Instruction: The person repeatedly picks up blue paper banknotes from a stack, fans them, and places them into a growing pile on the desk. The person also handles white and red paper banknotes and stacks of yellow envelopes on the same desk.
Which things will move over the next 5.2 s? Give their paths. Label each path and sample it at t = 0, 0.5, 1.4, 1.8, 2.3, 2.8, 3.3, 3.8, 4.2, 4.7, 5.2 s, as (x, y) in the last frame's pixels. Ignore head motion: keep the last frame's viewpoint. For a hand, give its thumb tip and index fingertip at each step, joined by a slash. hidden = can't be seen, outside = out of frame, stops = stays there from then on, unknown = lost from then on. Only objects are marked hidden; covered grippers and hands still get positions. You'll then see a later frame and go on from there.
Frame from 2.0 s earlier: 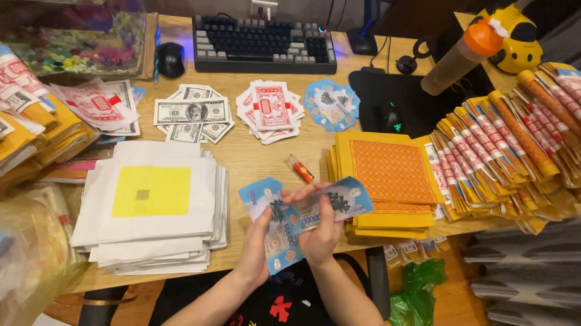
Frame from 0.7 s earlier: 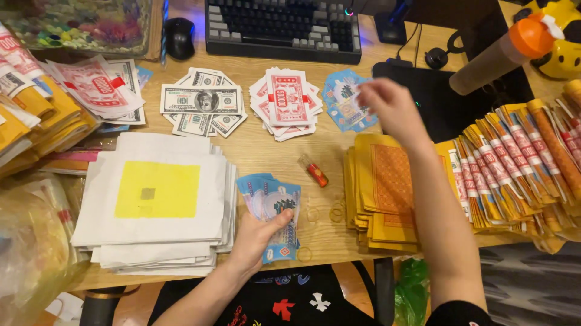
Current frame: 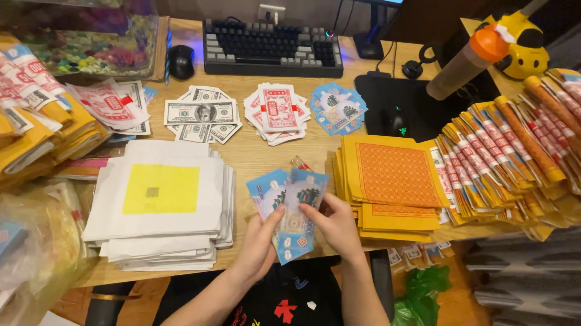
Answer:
stack of blue banknotes: (274, 213) (273, 217) (272, 217) (273, 214) (276, 219) (288, 228) (280, 222) (280, 216) (274, 214) (272, 220) (271, 219)
small bunch of blue banknotes: (303, 206) (315, 229) (315, 222) (322, 210) (327, 214) (324, 211) (333, 194) (350, 102) (343, 112) (338, 110) (338, 110)
left hand: (284, 208)/(293, 199) (293, 216)/(292, 207) (291, 212)/(290, 207) (292, 213)/(292, 202) (287, 208)/(292, 205) (302, 218)/(310, 200) (288, 218)/(295, 209) (293, 211)/(295, 209) (289, 212)/(288, 206) (291, 217)/(288, 202) (289, 215)/(290, 209)
right hand: (303, 206)/(303, 200) (315, 220)/(313, 211) (311, 222)/(315, 203) (317, 200)/(318, 197) (322, 207)/(318, 192) (309, 219)/(307, 199) (346, 180)/(337, 169) (354, 97)/(357, 91) (353, 93)/(363, 84) (274, 234)/(274, 200) (327, 195)/(323, 198)

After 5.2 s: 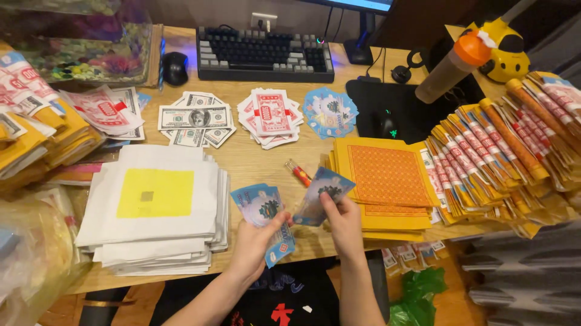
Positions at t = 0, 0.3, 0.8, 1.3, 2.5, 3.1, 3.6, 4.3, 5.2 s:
stack of blue banknotes: (266, 220) (266, 220) (267, 217) (262, 217) (270, 221) (282, 231) (276, 227) (231, 199) (260, 210)
small bunch of blue banknotes: (322, 197) (306, 231) (311, 204) (334, 212) (321, 213) (315, 211) (317, 207) (300, 164) (329, 113)
left hand: (283, 216)/(285, 210) (288, 218)/(284, 211) (285, 214)/(286, 211) (281, 210)/(279, 211) (282, 209)/(283, 201) (290, 228)/(294, 220) (286, 218)/(288, 211) (244, 191)/(243, 181) (277, 206)/(271, 191)
right hand: (320, 196)/(317, 199) (303, 219)/(300, 212) (318, 199)/(321, 197) (334, 206)/(337, 184) (318, 207)/(316, 191) (309, 212)/(298, 194) (304, 215)/(305, 178) (324, 168)/(328, 157) (287, 202)/(286, 169)

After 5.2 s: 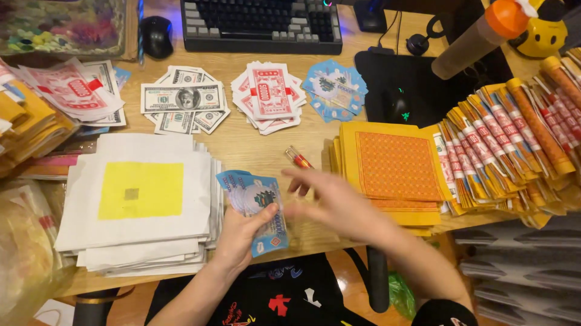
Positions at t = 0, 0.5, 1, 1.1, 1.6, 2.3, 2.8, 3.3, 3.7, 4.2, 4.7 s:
stack of blue banknotes: (258, 210) (257, 212) (256, 216) (256, 210) (256, 218) (258, 215) (262, 216) (279, 229) (281, 230) (268, 223) (256, 211)
small bunch of blue banknotes: hidden (317, 199) (292, 218) (303, 201) (306, 213) (302, 211) (320, 224) (319, 228) (325, 224) (324, 197) (343, 116)
left hand: (276, 207)/(270, 187) (267, 201)/(264, 194) (283, 212)/(276, 200) (274, 205)/(277, 197) (283, 208)/(273, 200) (269, 197)/(276, 199) (273, 201)/(284, 201) (286, 217)/(298, 210) (283, 230)/(292, 215) (281, 228)/(284, 207) (266, 199)/(274, 191)
right hand: (288, 206)/(286, 165) (312, 200)/(311, 197) (291, 211)/(294, 201) (308, 200)/(309, 192) (296, 214)/(305, 191) (288, 212)/(292, 203) (311, 218)/(306, 198) (303, 228)/(294, 208) (302, 235)/(298, 197) (315, 199)/(283, 185) (357, 111)/(363, 105)

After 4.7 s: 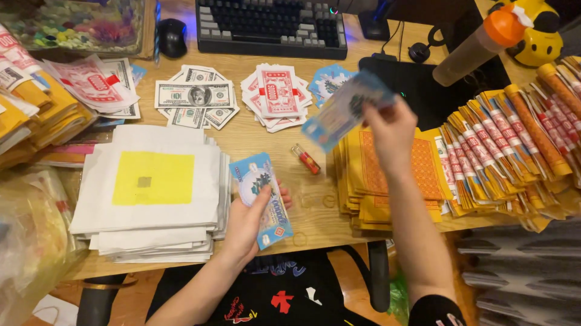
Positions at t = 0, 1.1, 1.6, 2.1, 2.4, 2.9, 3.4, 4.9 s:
stack of blue banknotes: (262, 199) (276, 210) (273, 208) (264, 205) (270, 200) (265, 202) (271, 204) (266, 198)
small bunch of blue banknotes: (347, 110) (342, 95) (342, 95) (342, 95) (342, 95) (342, 95) (342, 95) hidden
small bunch of blue banknotes: hidden hidden (336, 200) (298, 217) (326, 196) (307, 214) (312, 203) (354, 80)
left hand: (272, 187)/(279, 181) (290, 207)/(291, 197) (285, 202)/(291, 197) (294, 208)/(287, 198) (289, 204)/(290, 200) (294, 200)/(283, 191) (292, 197)/(291, 187) (284, 195)/(284, 190)
right hand: (361, 106)/(367, 101) (289, 213)/(292, 172) (335, 197)/(331, 194) (295, 211)/(298, 194) (329, 192)/(332, 188) (300, 212)/(311, 190) (295, 198)/(308, 185) (352, 84)/(362, 66)

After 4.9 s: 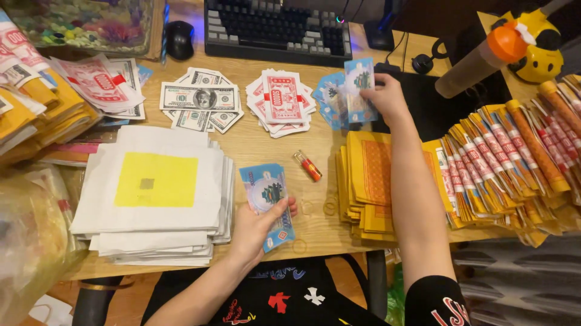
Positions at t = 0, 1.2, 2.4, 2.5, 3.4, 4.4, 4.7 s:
stack of blue banknotes: (270, 205) (279, 212) (274, 215) (275, 215) (273, 215) (283, 224) (284, 225)
small bunch of blue banknotes: (360, 91) (349, 105) stops
small bunch of blue banknotes: hidden (310, 207) (335, 215) (326, 220) (320, 215) (354, 220) (354, 219)
left hand: (288, 202)/(287, 197) (283, 200)/(290, 205) (294, 207)/(293, 207) (293, 206)/(290, 204) (299, 210)/(294, 209) (295, 225)/(299, 209) (295, 227)/(298, 216)
right hand: (357, 94)/(368, 76) (304, 200)/(309, 194) (319, 212)/(332, 198) (313, 216)/(324, 204) (304, 205)/(319, 194) (342, 215)/(343, 189) (335, 214)/(331, 192)

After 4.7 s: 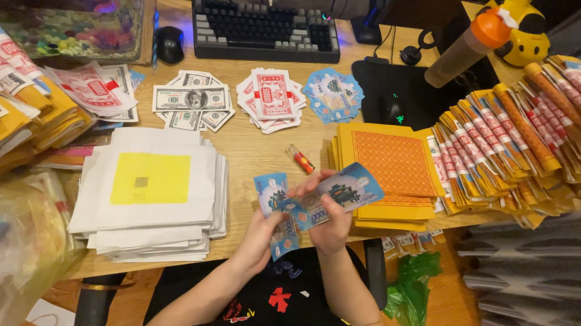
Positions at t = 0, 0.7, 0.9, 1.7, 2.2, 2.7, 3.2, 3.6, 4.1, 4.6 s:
stack of blue banknotes: (277, 216) (255, 198) (261, 202) (261, 206) (266, 201) (270, 202) (280, 203) (283, 210) (318, 134) (340, 91)
small bunch of blue banknotes: (336, 197) (326, 131) (356, 85) (331, 91) (331, 91) (331, 91) (331, 91) (331, 91) (331, 91) hidden
left hand: (289, 216)/(290, 206) (268, 186)/(271, 183) (277, 191)/(278, 186) (283, 196)/(278, 189) (280, 192)/(276, 188) (274, 193)/(274, 210) (286, 200)/(294, 204) (298, 227)/(303, 206) (287, 214)/(295, 193) (289, 206)/(299, 189)
right hand: (322, 197)/(317, 176) (356, 121)/(357, 118) (377, 84)/(378, 84) (271, 211)/(266, 179) (303, 199)/(305, 191) (309, 193)/(312, 185) (297, 189)/(302, 163) (290, 193)/(281, 172) (349, 107)/(344, 99) (353, 71)/(353, 73)

